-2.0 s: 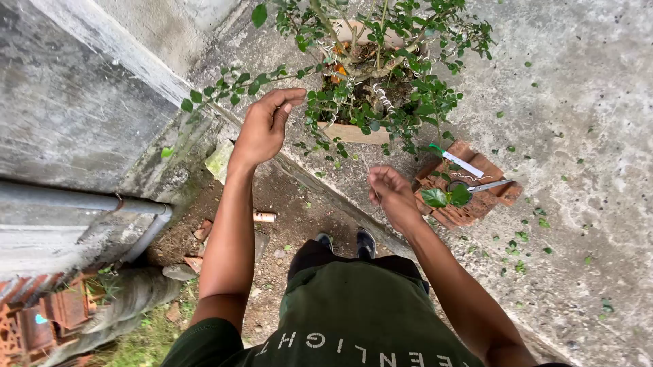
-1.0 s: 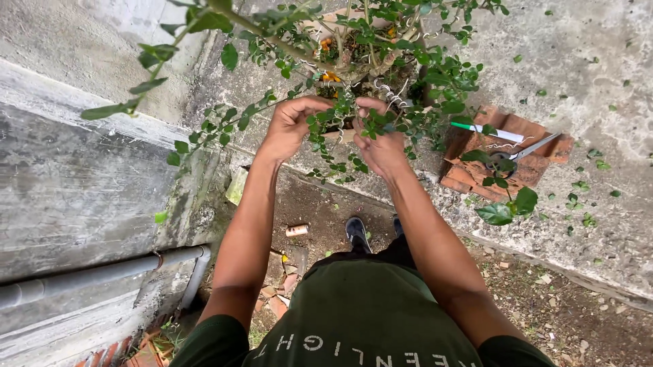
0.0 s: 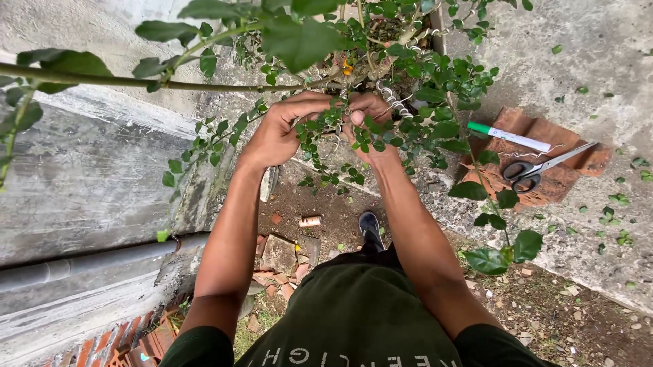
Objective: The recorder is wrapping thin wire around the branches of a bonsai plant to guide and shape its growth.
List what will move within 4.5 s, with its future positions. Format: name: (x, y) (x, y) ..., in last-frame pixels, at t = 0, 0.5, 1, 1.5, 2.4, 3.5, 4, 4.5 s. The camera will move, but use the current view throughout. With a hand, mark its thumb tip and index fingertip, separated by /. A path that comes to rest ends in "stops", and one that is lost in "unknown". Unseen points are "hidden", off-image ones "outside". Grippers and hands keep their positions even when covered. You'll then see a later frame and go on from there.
thin silver bonsai wire: (342, 112) (351, 112) (351, 114) (348, 117) (354, 99) (354, 103) (350, 104) (360, 117)
left hand: (291, 137)/(335, 108) (318, 129)/(343, 112) (317, 131)/(344, 109) (317, 132)/(342, 114) (304, 159)/(343, 112) (315, 151)/(329, 120) (307, 116)/(335, 91) (316, 107)/(343, 104)
right hand: (354, 115)/(356, 108) (365, 106)/(366, 110) (360, 118)/(363, 114) (348, 121)/(361, 124) (350, 117)/(364, 95) (361, 101)/(359, 100) (343, 119)/(350, 116) (370, 124)/(380, 106)

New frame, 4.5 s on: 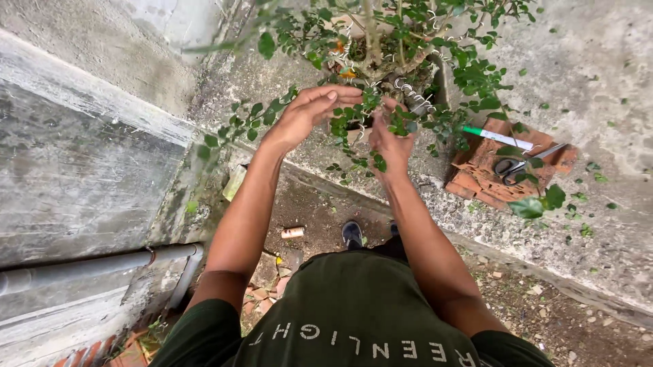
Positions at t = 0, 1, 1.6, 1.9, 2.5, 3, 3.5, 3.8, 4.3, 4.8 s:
thin silver bonsai wire: (369, 106) (364, 107) (372, 119) (372, 118) (379, 108) (372, 109) (377, 119) (374, 118) (364, 113) (368, 114)
left hand: (335, 92)/(359, 90) (358, 108)/(357, 106) (354, 106)/(358, 106) (350, 104)/(356, 105) (351, 126)/(370, 90) (343, 131)/(348, 98) (367, 126)/(363, 112) (363, 121)/(368, 109) stops
right hand: (376, 115)/(384, 101) (364, 129)/(382, 107) (393, 134)/(392, 134) (395, 133)/(390, 128) (388, 133)/(390, 125) (389, 121)/(401, 106) (387, 119)/(390, 120) (380, 121)/(378, 112) (369, 116)/(373, 99) (371, 115)/(372, 107)

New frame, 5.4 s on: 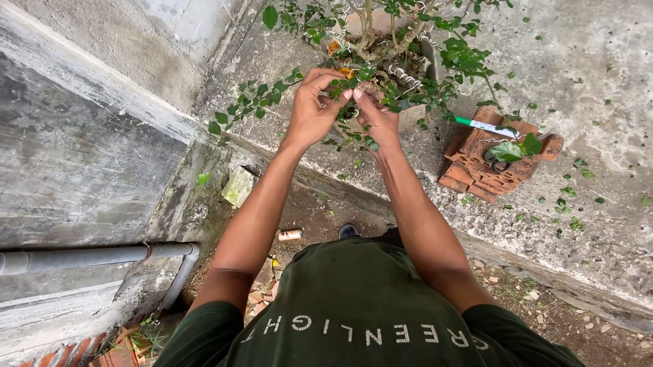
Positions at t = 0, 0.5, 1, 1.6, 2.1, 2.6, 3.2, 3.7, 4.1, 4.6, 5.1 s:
thin silver bonsai wire: (353, 91) (354, 92) (361, 90) (363, 86) (367, 87) (369, 82) (366, 80) (368, 84) (371, 85) (370, 75) (367, 73)
left hand: (350, 94)/(348, 81) (348, 95)/(349, 82) (334, 105)/(350, 81) (344, 78)/(356, 60) (344, 87)/(358, 66) (352, 79)/(359, 66) (347, 75)/(349, 65) (357, 85)/(354, 81) (357, 87)/(352, 80) (342, 82)/(350, 64) (348, 70)/(350, 76)
right hand: (358, 93)/(360, 87) (360, 94)/(360, 92) (364, 95)/(367, 88) (372, 94)/(373, 84) (374, 106)/(382, 95) (378, 98)/(380, 95) (378, 97)/(381, 94) (372, 94)/(380, 86) (380, 100)/(385, 96) (374, 104)/(377, 93) (377, 83)/(379, 80)

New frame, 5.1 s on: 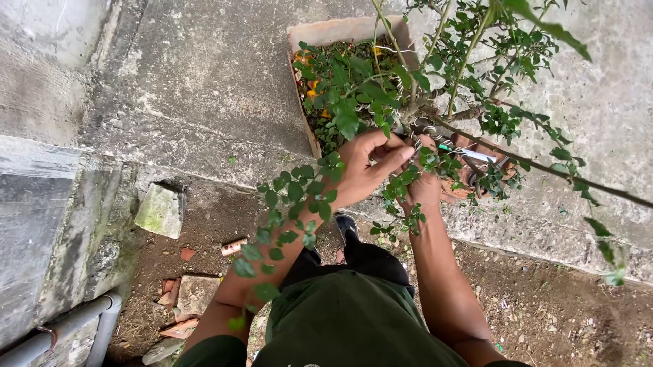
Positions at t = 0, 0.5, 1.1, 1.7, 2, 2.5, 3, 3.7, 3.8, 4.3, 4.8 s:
left hand: (408, 153)/(403, 154) (407, 153)/(401, 154) (393, 139)/(407, 132) (400, 138)/(416, 129) (406, 140)/(415, 130) (407, 142)/(406, 138) (406, 138)/(402, 139) (409, 146)/(400, 144) (403, 142)/(396, 143) stops
right hand: (420, 151)/(412, 140) (438, 140)/(428, 128) (444, 143)/(428, 129) (419, 163)/(412, 154) (414, 166)/(417, 150) (407, 160)/(416, 146) (412, 161)/(414, 156) (408, 155)/(406, 148) (409, 155)/(401, 149) (406, 162)/(409, 160) (405, 153)/(402, 152)

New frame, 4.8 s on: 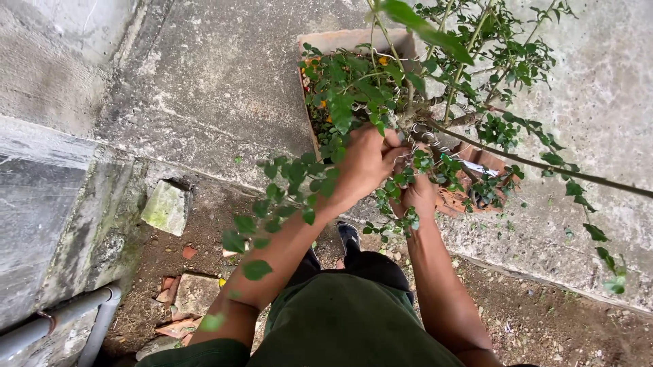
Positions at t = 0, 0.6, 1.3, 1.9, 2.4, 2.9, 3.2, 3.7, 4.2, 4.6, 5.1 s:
thin silver bonsai wire: (411, 151) (414, 153) (420, 145) (419, 144) (418, 152) (414, 147) (410, 144) (411, 145) (408, 148) (397, 138) (380, 133)
left hand: (406, 149)/(400, 150) (404, 162)/(404, 161) (410, 145)/(421, 130) (402, 180)/(414, 161) (405, 189)/(409, 140) (406, 189)/(399, 140) (406, 184)/(391, 137) (420, 184)/(397, 164) (395, 143)/(398, 153) (396, 143)/(403, 128) (370, 143)/(374, 132)
right hand: (411, 161)/(408, 160) (415, 150)/(418, 141) (433, 146)/(415, 139) (427, 152)/(416, 149) (434, 167)/(425, 131) (431, 148)/(418, 140) (423, 149)/(413, 139) (410, 143)/(399, 138) (409, 145)/(399, 146) (393, 141)/(395, 126) (389, 144)/(385, 132)

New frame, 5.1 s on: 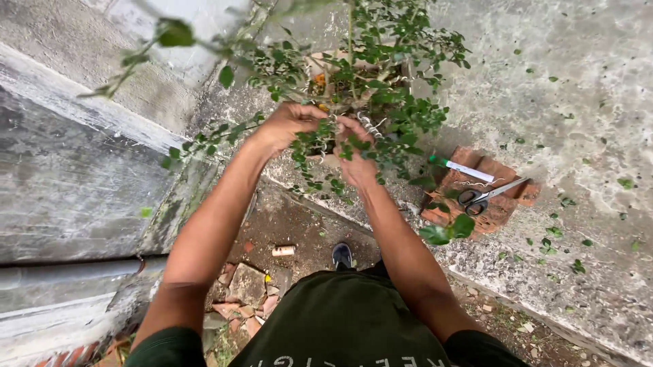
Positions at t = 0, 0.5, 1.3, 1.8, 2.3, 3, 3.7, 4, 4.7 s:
thin silver bonsai wire: (332, 121) (326, 129) (328, 137) (331, 139) (327, 138) (371, 167) (417, 197) (447, 196) (502, 192)
left hand: (321, 129)/(327, 121) (309, 137)/(318, 130) (321, 128)/(320, 129) (329, 128)/(323, 139) (324, 131)/(329, 132) (338, 125)/(333, 135) (333, 129)/(323, 148) (330, 130)/(319, 146) (314, 140)/(309, 138)
right hand: (339, 131)/(338, 121) (334, 132)/(330, 130) (336, 142)/(337, 137) (342, 147)/(339, 138) (335, 150)/(334, 143) (351, 174)/(349, 171) (407, 211)/(408, 211) (434, 213)/(436, 214) (488, 199)/(493, 201)

